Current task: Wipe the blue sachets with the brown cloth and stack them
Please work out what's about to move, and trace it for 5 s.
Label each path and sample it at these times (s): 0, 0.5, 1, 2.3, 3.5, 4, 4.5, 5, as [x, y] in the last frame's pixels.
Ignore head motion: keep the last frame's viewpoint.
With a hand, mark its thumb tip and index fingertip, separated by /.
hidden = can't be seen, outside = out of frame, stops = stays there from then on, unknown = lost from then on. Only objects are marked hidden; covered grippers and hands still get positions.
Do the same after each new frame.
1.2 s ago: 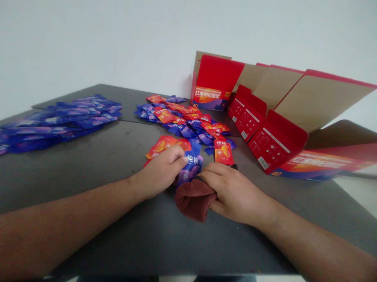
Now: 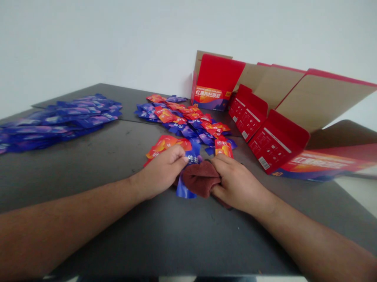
brown cloth: [200, 179] [194, 206] [200, 180] [223, 171] [211, 164] [202, 182] [208, 169] [194, 201]
blue sachet: [184, 180] [191, 172] [190, 164] [190, 186] [190, 186] [186, 189] [192, 181] [194, 170]
left hand: [189, 157]/[184, 164] [189, 158]/[185, 164] [189, 157]/[185, 164] [198, 165]/[199, 172] [193, 169]/[189, 174] [192, 165]/[187, 171] [192, 165]/[186, 168] [192, 162]/[187, 169]
right hand: [211, 183]/[208, 178] [206, 194]/[199, 187] [210, 184]/[207, 179] [214, 175]/[212, 175] [218, 174]/[217, 170] [215, 181]/[215, 177] [216, 178]/[215, 174] [208, 192]/[204, 186]

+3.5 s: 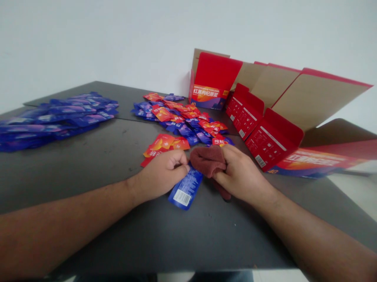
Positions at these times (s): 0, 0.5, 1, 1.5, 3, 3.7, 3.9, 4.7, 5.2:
brown cloth: [209, 162] [200, 179] [205, 167] [192, 199] [197, 183] [198, 182] [192, 197] [194, 189] [196, 185]
blue sachet: [187, 184] [183, 187] [189, 179] [191, 168] [193, 162] [191, 160] stops
left hand: [190, 168]/[186, 172] [190, 163]/[185, 169] [189, 163]/[183, 167] [189, 160]/[185, 167] [188, 158]/[184, 165] stops
right hand: [215, 171]/[214, 167] [212, 178]/[212, 175] [213, 176]/[212, 172] [205, 190]/[201, 184] [207, 184]/[203, 178] [207, 184]/[203, 179] [204, 189]/[199, 182] [205, 188]/[200, 181] [206, 187]/[202, 181]

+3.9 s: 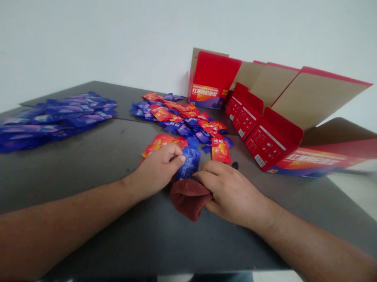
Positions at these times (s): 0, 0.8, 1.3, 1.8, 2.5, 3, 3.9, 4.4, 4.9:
brown cloth: [190, 197] [193, 190] [194, 185] [193, 194] [194, 194] [197, 181] [194, 188] [197, 179] [193, 191]

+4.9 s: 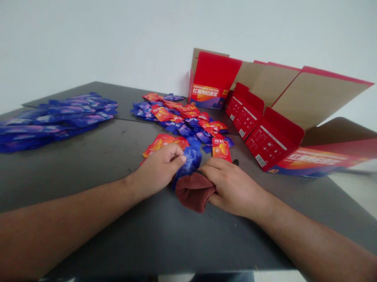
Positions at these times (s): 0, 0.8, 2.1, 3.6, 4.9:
brown cloth: [194, 191] [203, 169] [205, 165] [194, 185] [210, 160]
blue sachet: [189, 163] [185, 182] [185, 183] [190, 163] [186, 181]
left hand: [186, 156]/[181, 163] [187, 162]/[183, 167] [189, 165]/[184, 169] [186, 157]/[181, 164] [188, 164]/[183, 169]
right hand: [207, 186]/[202, 180] [212, 175]/[210, 171] [212, 172]/[211, 168] [202, 189]/[199, 182] [213, 169]/[208, 160]

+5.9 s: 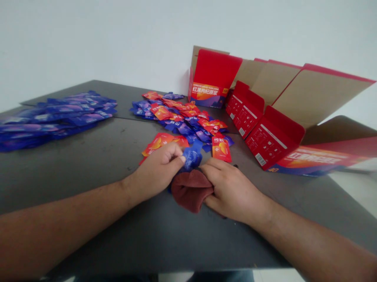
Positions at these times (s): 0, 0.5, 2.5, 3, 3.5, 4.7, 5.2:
brown cloth: [191, 190] [202, 175] [206, 162] [203, 166] [207, 164] [218, 152] [221, 151]
blue sachet: [190, 164] [181, 186] [61, 78] [76, 95] hidden hidden hidden
red and orange sachet: [154, 146] [154, 146] [154, 146] [154, 146] [154, 146] [162, 147] [155, 135]
left hand: [185, 157]/[180, 164] [187, 162]/[182, 168] [46, 79]/[49, 81] [75, 100]/[70, 102] [94, 114]/[98, 115] [173, 153]/[180, 142] [153, 138]/[164, 138]
right hand: [200, 192]/[195, 185] [211, 175]/[210, 170] [206, 165]/[201, 157] [203, 168]/[205, 164] [210, 169]/[204, 161] [219, 158]/[214, 147] [221, 157]/[215, 146]

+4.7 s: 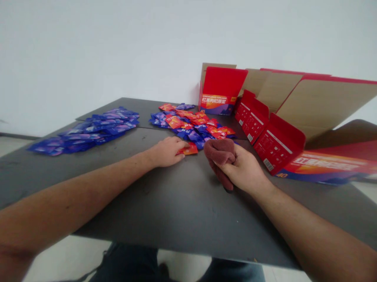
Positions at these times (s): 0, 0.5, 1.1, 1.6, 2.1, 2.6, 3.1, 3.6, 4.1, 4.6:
brown cloth: [220, 155] [221, 154] [221, 154] [230, 156] [213, 177] [212, 170] [215, 160] [204, 172] [206, 167] [201, 178]
blue sachet: hidden hidden hidden [184, 131] [193, 180] [194, 173] [196, 174] [195, 186] [194, 184] [190, 189]
red and orange sachet: [174, 151] [169, 141] [161, 137] stops
left hand: [183, 156]/[189, 147] [168, 143]/[176, 144] [183, 130]/[182, 131] [178, 118]/[177, 118] [201, 156]/[196, 158] [194, 155]/[188, 161] [193, 157]/[187, 161] [196, 163]/[191, 165] stops
right hand: [219, 160]/[216, 150] [222, 159]/[217, 150] [223, 158]/[217, 147] [222, 156]/[221, 148] [207, 180]/[201, 169] [205, 165]/[201, 161] [214, 163]/[214, 156] [213, 173]/[210, 169] [213, 172]/[211, 169] [212, 176]/[209, 172]

